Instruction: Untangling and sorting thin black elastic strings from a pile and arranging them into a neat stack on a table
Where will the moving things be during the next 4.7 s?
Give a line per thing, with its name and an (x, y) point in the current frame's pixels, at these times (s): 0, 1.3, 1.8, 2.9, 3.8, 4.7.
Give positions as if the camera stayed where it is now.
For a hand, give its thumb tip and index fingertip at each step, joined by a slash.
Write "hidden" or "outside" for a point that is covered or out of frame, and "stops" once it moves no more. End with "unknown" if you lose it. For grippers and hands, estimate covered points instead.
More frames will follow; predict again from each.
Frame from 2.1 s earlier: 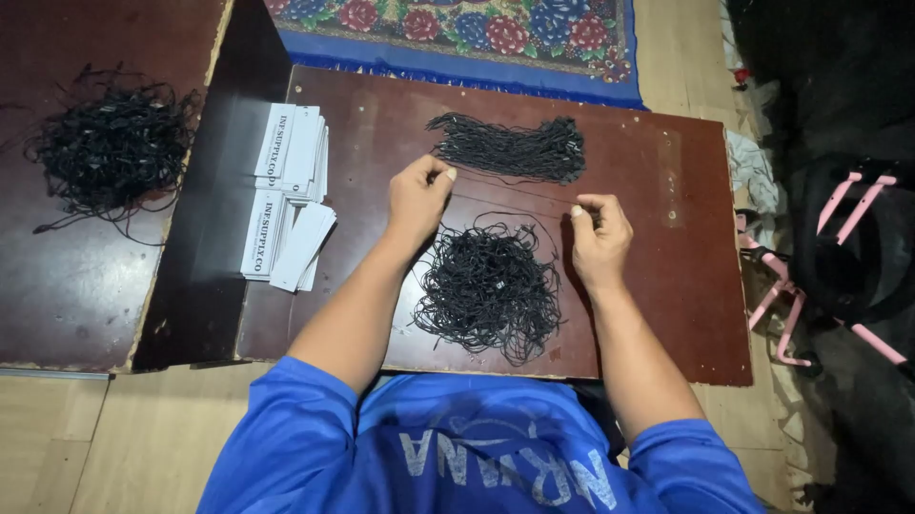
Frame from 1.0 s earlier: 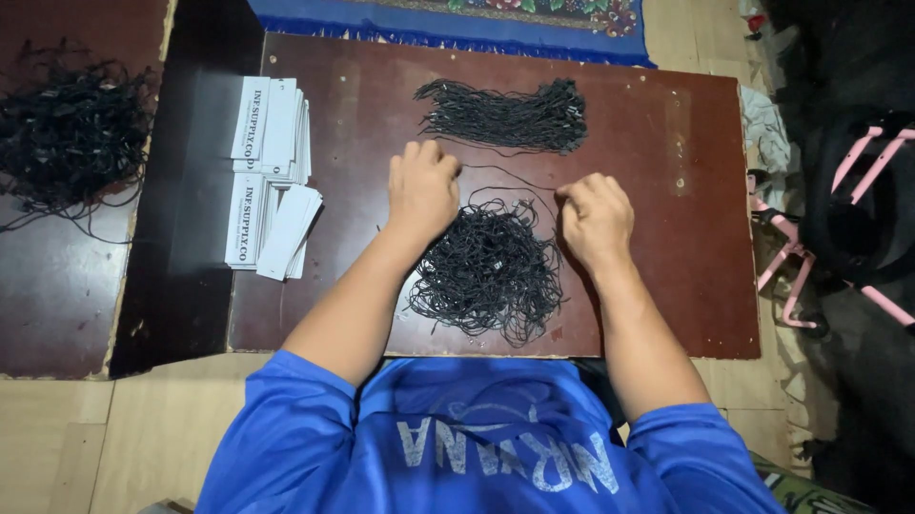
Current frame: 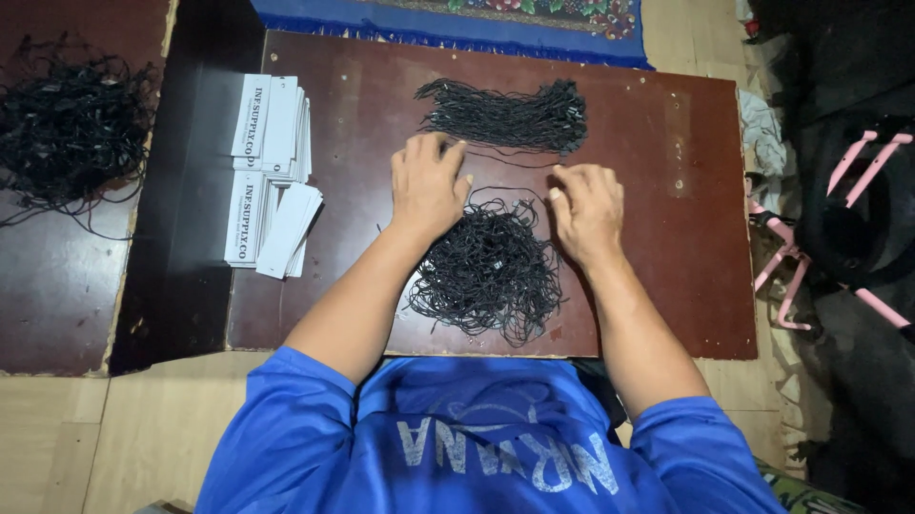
left hand: (468, 180)/(462, 150) (492, 206)/(496, 198) (492, 210)/(495, 199) (490, 211)/(495, 200) (494, 208)/(496, 194) (519, 243)/(524, 229)
right hand: (555, 192)/(556, 174) (539, 207)/(532, 197) (524, 211)/(531, 207) (533, 208)/(532, 201) (537, 208)/(528, 200) (521, 221)/(523, 225)

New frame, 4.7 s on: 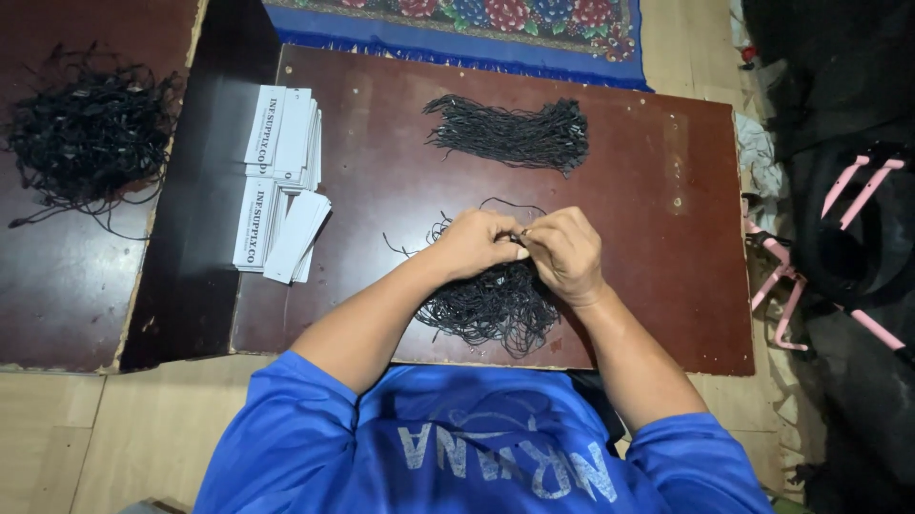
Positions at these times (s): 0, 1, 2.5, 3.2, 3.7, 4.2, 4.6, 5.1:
thin black elastic string: (519, 236) (525, 179) (507, 173) (511, 166) (506, 166) (506, 166) (506, 166) hidden
left hand: (522, 255)/(527, 242) (466, 164)/(466, 174) (445, 183)/(447, 159) (474, 194)/(484, 180) (455, 195)/(453, 190) (471, 202)/(479, 194) (495, 210)/(497, 208) (505, 256)/(502, 233)
right hand: (525, 233)/(526, 237) (590, 190)/(596, 190) (569, 207)/(569, 191) (548, 205)/(546, 184) (520, 231)/(518, 225) (516, 236)/(522, 231) (519, 233)/(526, 234) (526, 244)/(528, 232)

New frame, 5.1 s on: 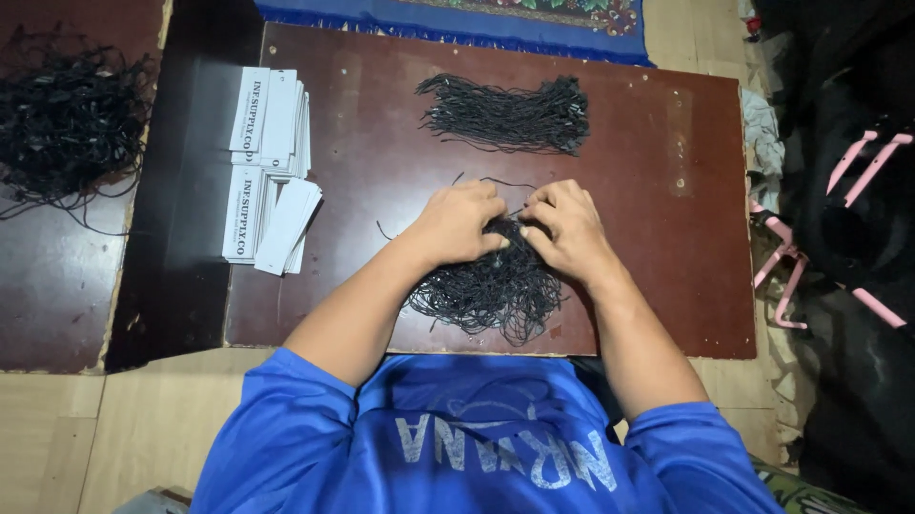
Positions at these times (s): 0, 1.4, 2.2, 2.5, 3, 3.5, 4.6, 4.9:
left hand: (502, 243)/(499, 219) (513, 220)/(508, 219) (505, 220)/(521, 217) (500, 216)/(515, 211) (492, 199)/(506, 184) (527, 245)/(524, 203) (505, 217)/(508, 215) (503, 220)/(513, 214)
right hand: (524, 230)/(526, 217) (524, 222)/(533, 214) (525, 217)/(522, 203) (528, 209)/(523, 203) (515, 218)/(523, 220) (529, 208)/(524, 205) (536, 204)/(544, 207) (552, 194)/(557, 199)

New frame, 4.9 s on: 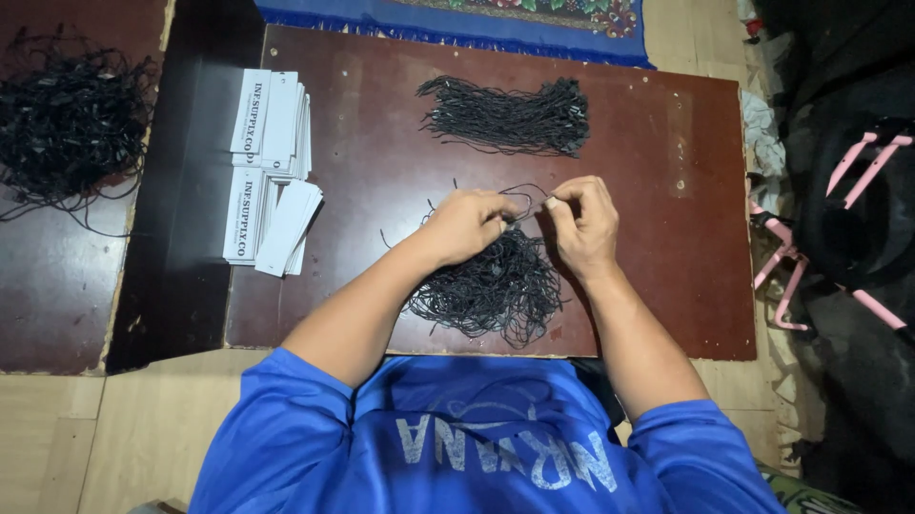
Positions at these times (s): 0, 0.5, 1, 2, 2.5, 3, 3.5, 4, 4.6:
thin black elastic string: (528, 204) (522, 198) (514, 174) (526, 219) (529, 175) (518, 195) (509, 184) (505, 169) (503, 164)
left hand: (504, 221)/(515, 216) (496, 212)/(506, 209) (474, 166)/(485, 159) (523, 234)/(518, 228) (476, 170)/(472, 174) (495, 197)/(497, 200) (448, 150)/(443, 155) (445, 159)/(435, 158) (440, 150)/(438, 140)
right hand: (553, 196)/(559, 200) (548, 198)/(555, 199) (575, 184)/(581, 182) (535, 213)/(539, 215) (589, 180)/(592, 181) (541, 205)/(547, 209) (582, 183)/(581, 183) (565, 180)/(568, 178) (580, 168)/(578, 161)

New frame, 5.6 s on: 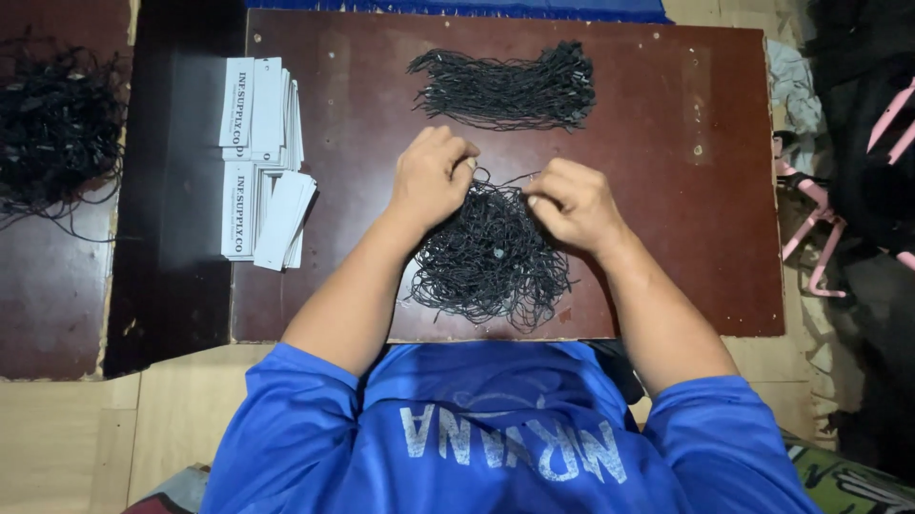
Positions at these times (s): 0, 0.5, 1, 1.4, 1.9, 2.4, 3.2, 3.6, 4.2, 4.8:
thin black elastic string: (520, 177) (519, 145) (531, 145) (532, 145) (539, 139) (532, 139) (538, 169) (525, 174) (522, 178) (522, 182)
left hand: (472, 162)/(474, 159) (498, 176)/(497, 142) (482, 200)/(503, 199) (478, 184)/(500, 181) (502, 197)/(515, 180) (501, 191)/(510, 186) (495, 188)/(505, 169) (513, 196)/(524, 164) (511, 187)/(514, 193) (512, 188)/(513, 199)
right hand: (530, 197)/(525, 195) (533, 171)/(532, 144) (550, 171)/(541, 161) (539, 178)/(530, 162) (590, 150)/(588, 134) (545, 176)/(535, 165) (558, 162)/(557, 170) (545, 179)/(538, 174) (532, 185)/(533, 180) (526, 187)/(526, 186)

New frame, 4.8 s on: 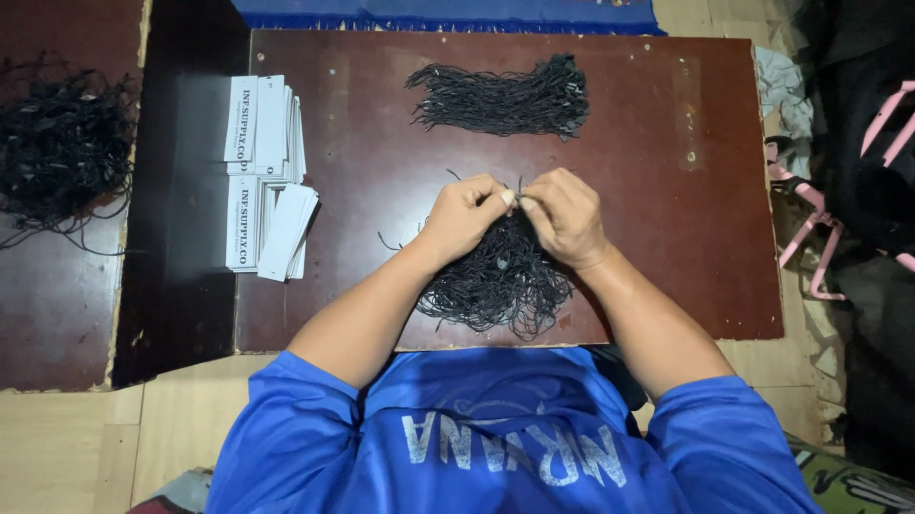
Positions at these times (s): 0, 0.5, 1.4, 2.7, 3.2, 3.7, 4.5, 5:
thin black elastic string: (519, 191) (500, 195) (508, 146) (502, 145) (508, 137) stops
left hand: (509, 197)/(510, 208) (490, 179)/(497, 169) (443, 140)/(441, 146) (447, 165)/(441, 145) (460, 173)/(463, 171) (472, 189)/(488, 185) (485, 178)/(478, 175) (507, 207)/(504, 191)
right hand: (523, 197)/(523, 195) (511, 205)/(517, 211) (579, 149)/(579, 152) (575, 168)/(567, 158) (552, 176)/(545, 162) (518, 204)/(516, 196) (520, 196)/(516, 184) (511, 207)/(507, 199)

